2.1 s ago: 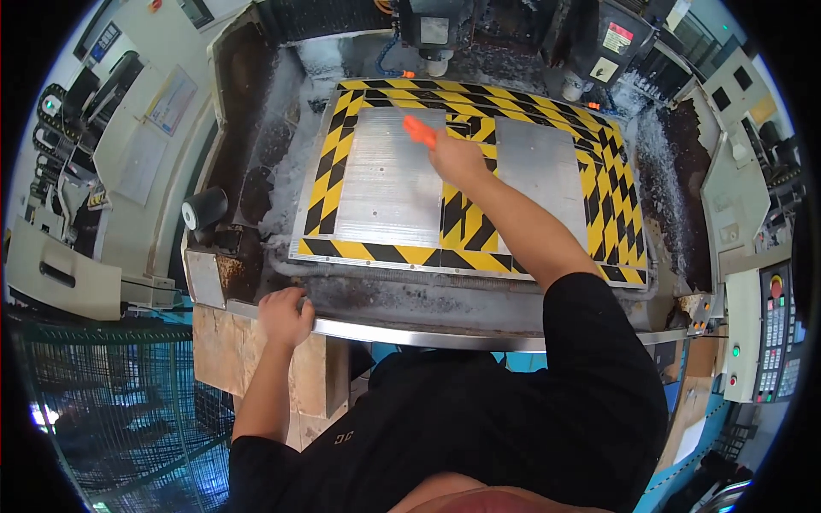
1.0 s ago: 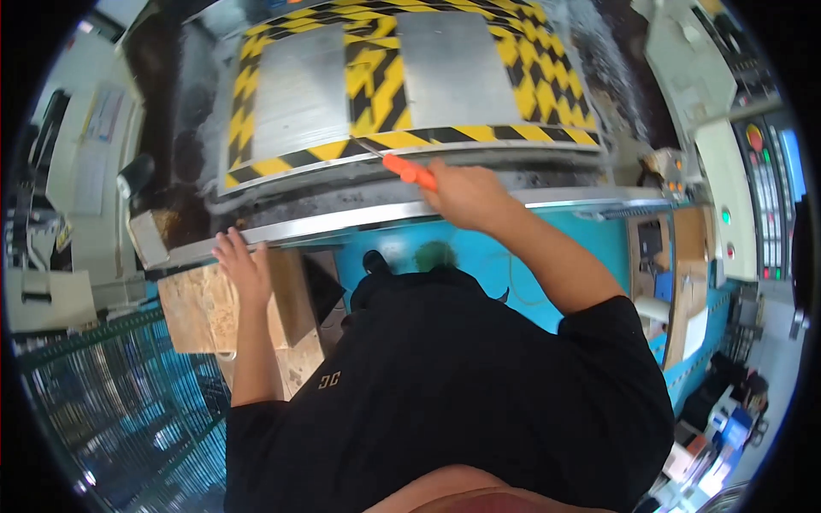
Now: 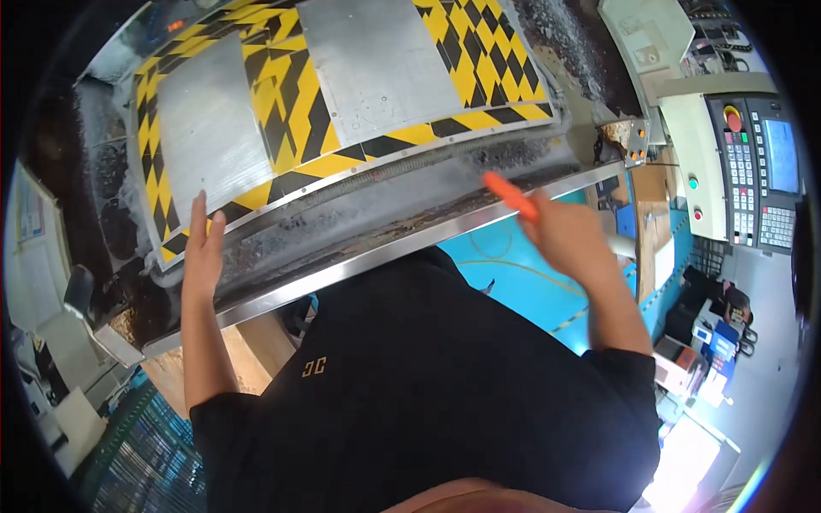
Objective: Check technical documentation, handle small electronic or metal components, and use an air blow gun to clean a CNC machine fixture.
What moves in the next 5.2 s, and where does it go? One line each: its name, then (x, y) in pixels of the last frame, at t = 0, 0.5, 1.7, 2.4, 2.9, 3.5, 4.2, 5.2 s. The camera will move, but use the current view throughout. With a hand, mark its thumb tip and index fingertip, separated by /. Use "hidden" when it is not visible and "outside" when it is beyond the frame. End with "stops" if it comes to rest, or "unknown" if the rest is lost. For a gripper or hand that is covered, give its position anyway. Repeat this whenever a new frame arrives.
orange air blow gun: (511, 196) (405, 222) (353, 104) (443, 111) outside (483, 66) (386, 59) (419, 40)
blue coolant hose with orange nozzle: (165, 35) (165, 35) (165, 35) outside (199, 7) stops
left hand: (220, 215)/(205, 193) (218, 194)/(211, 184) (191, 116)/(195, 119) outside/(222, 3) outside outside (305, 185)/(325, 159) (255, 328)/(262, 281)
right hand: (524, 219)/(537, 206) (437, 241)/(453, 225) (361, 112)/(378, 111) (435, 128)/(445, 119) outside (482, 82)/(498, 77) (380, 77)/(398, 77) (412, 61)/(431, 61)

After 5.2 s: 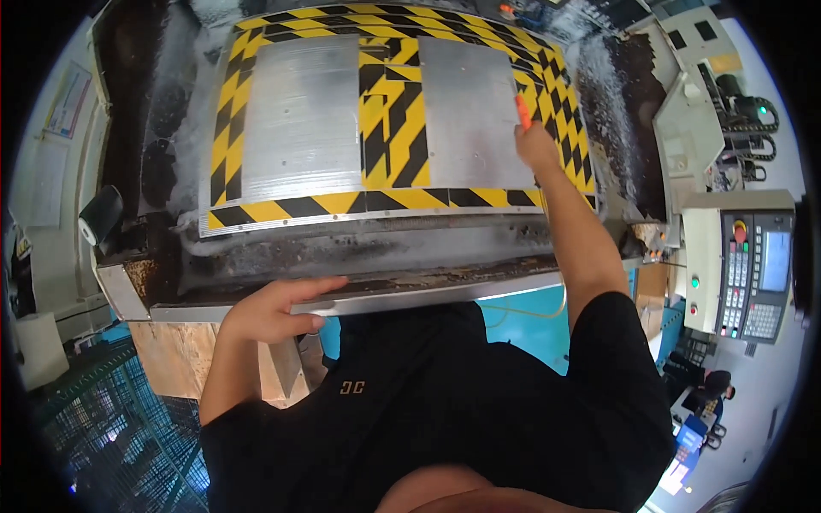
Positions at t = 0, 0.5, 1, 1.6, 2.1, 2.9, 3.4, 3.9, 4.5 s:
orange air blow gun: (523, 113) (604, 225) (512, 355) (502, 338) (755, 143) hidden hidden hidden hidden
left hand: (324, 324)/(347, 281) (391, 360)/(406, 319) (441, 319)/(439, 315) (401, 327)/(404, 327) (310, 126)/(322, 114) outside/(357, 0) (356, 2)/(352, 4) (400, 7)/(402, 6) (506, 28)/(502, 26)
right hand: (513, 129)/(525, 134) (595, 247)/(599, 240) (513, 372)/(520, 360) (506, 358)/(512, 353) (756, 171)/(751, 160) unknown

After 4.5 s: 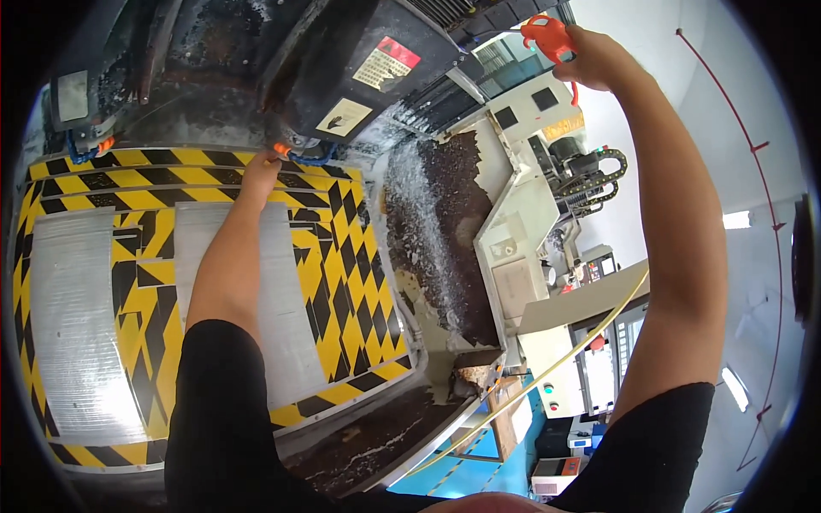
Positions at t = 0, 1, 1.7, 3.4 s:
orange air blow gun: (550, 38) (540, 43) (303, 239) (395, 365)
left hand: (279, 163)/(275, 158) (269, 162)/(268, 157) (139, 275)/(146, 261) (110, 485)/(101, 458)
right hand: (564, 71)/(568, 40) (566, 78)/(562, 44) (298, 268)/(315, 264) (383, 390)/(380, 384)

